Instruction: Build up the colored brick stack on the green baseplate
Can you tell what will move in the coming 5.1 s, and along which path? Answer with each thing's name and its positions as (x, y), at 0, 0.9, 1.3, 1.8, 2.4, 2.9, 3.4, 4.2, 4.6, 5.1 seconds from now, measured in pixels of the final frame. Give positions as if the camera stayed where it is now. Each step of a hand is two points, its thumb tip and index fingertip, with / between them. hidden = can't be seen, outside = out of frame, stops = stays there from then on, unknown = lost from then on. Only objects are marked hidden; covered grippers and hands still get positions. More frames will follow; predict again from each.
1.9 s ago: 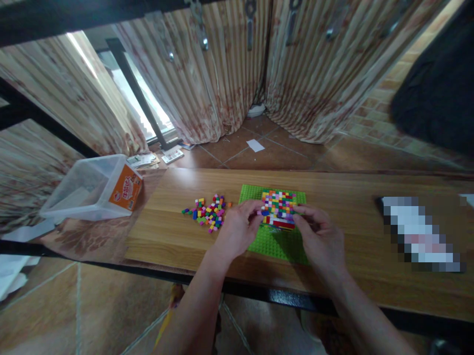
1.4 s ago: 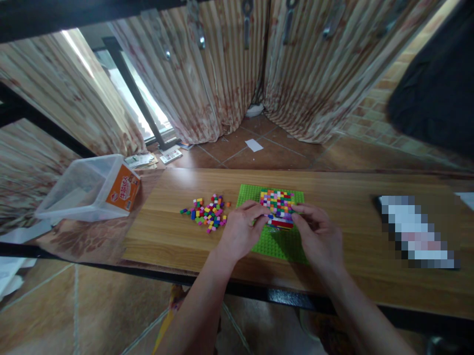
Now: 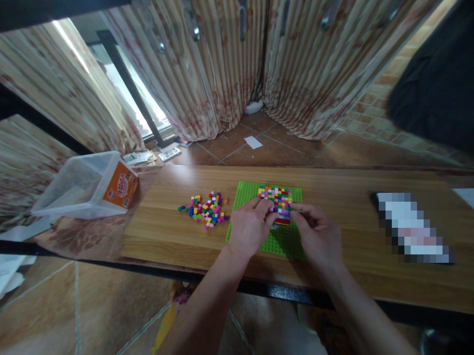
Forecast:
small pale brick: hidden hidden hidden hidden hidden hidden hidden hidden (256, 203) (267, 203)
left hand: (276, 214)/(273, 211) (253, 209)/(257, 200) (258, 208)/(258, 199) (258, 209)/(261, 200) (262, 208)/(260, 200) (238, 202)/(244, 197) (217, 216)/(223, 218) (228, 203)/(232, 205) (250, 205)/(261, 205) (264, 213)/(271, 199)
right hand: (291, 211)/(289, 208) (278, 218)/(271, 208) (279, 219)/(272, 209) (279, 219)/(271, 208) (280, 220)/(272, 208) (284, 219)/(283, 202) (287, 215)/(285, 209) (294, 213)/(289, 208) stops

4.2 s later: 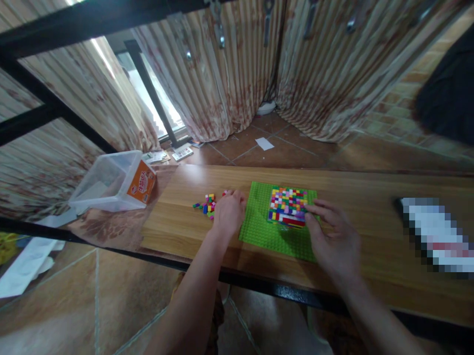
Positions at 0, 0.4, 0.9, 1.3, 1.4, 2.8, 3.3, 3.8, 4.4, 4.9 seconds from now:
small pale brick: hidden (270, 202) (281, 203) (282, 203) (280, 203) hidden hidden hidden hidden hidden
left hand: (241, 202)/(245, 204) (263, 204)/(275, 205) (277, 213)/(285, 199) (281, 211)/(286, 196) (281, 210)/(284, 196) (283, 211)/(285, 216) (284, 210)/(286, 218) (285, 211)/(287, 218) (267, 202)/(262, 189) (275, 209)/(275, 194)

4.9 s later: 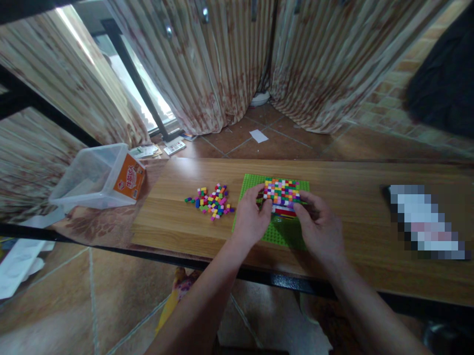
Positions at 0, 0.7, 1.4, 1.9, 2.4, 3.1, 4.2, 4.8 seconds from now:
left hand: (268, 200)/(268, 186) (269, 201)/(268, 188) (271, 201)/(268, 193) (273, 199)/(268, 193) (278, 200)/(268, 193) (278, 200)/(268, 193) (274, 202)/(269, 193) (273, 203)/(269, 192)

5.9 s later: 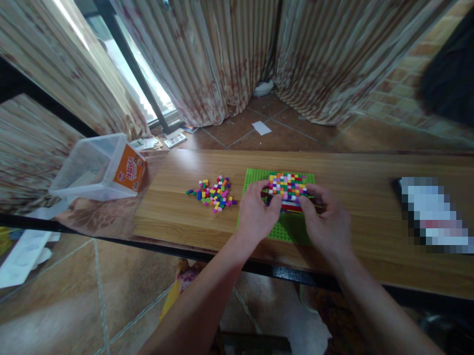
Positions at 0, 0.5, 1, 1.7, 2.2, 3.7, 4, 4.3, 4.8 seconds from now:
left hand: (277, 195)/(273, 184) (277, 195)/(272, 185) (278, 195)/(273, 185) (279, 191)/(273, 180) (280, 191)/(272, 181) (218, 190)/(226, 190) (224, 197)/(229, 195) (226, 195)/(230, 198) (227, 198)/(232, 201)

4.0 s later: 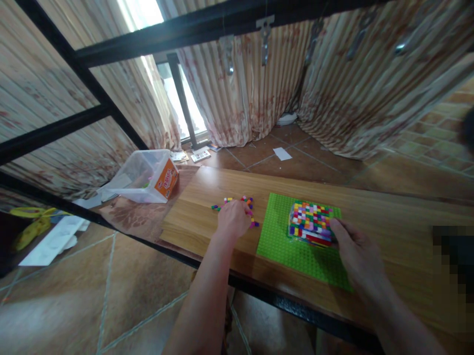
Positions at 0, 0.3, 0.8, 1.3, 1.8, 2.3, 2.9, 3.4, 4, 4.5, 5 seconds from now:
small dark blue-purple brick: (257, 224) (257, 224) (257, 224) (257, 224) (260, 224) (279, 219) (293, 224) stops
left hand: (246, 217)/(251, 215) (249, 214)/(251, 218) (249, 217)/(253, 221) (251, 218)/(257, 220) (254, 225)/(260, 230) (274, 221)/(280, 225) (291, 227)/(294, 230) (289, 226)/(294, 223) (290, 227)/(296, 216) (291, 227)/(296, 217) (294, 227)/(297, 217)

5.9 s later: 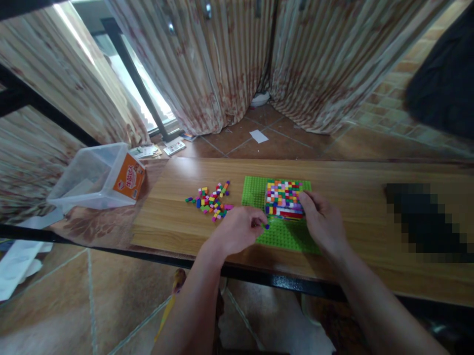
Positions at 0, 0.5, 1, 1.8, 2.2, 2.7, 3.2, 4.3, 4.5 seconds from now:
small dark blue-purple brick: (267, 226) (268, 227) (267, 208) (271, 207) hidden hidden hidden hidden hidden
left hand: (260, 228)/(270, 229) (266, 229)/(272, 235) (265, 212)/(270, 207) (269, 208)/(274, 208) (270, 206)/(273, 207) (265, 204)/(270, 200) (269, 204)/(270, 201) (227, 198)/(236, 195) (223, 198)/(230, 193)

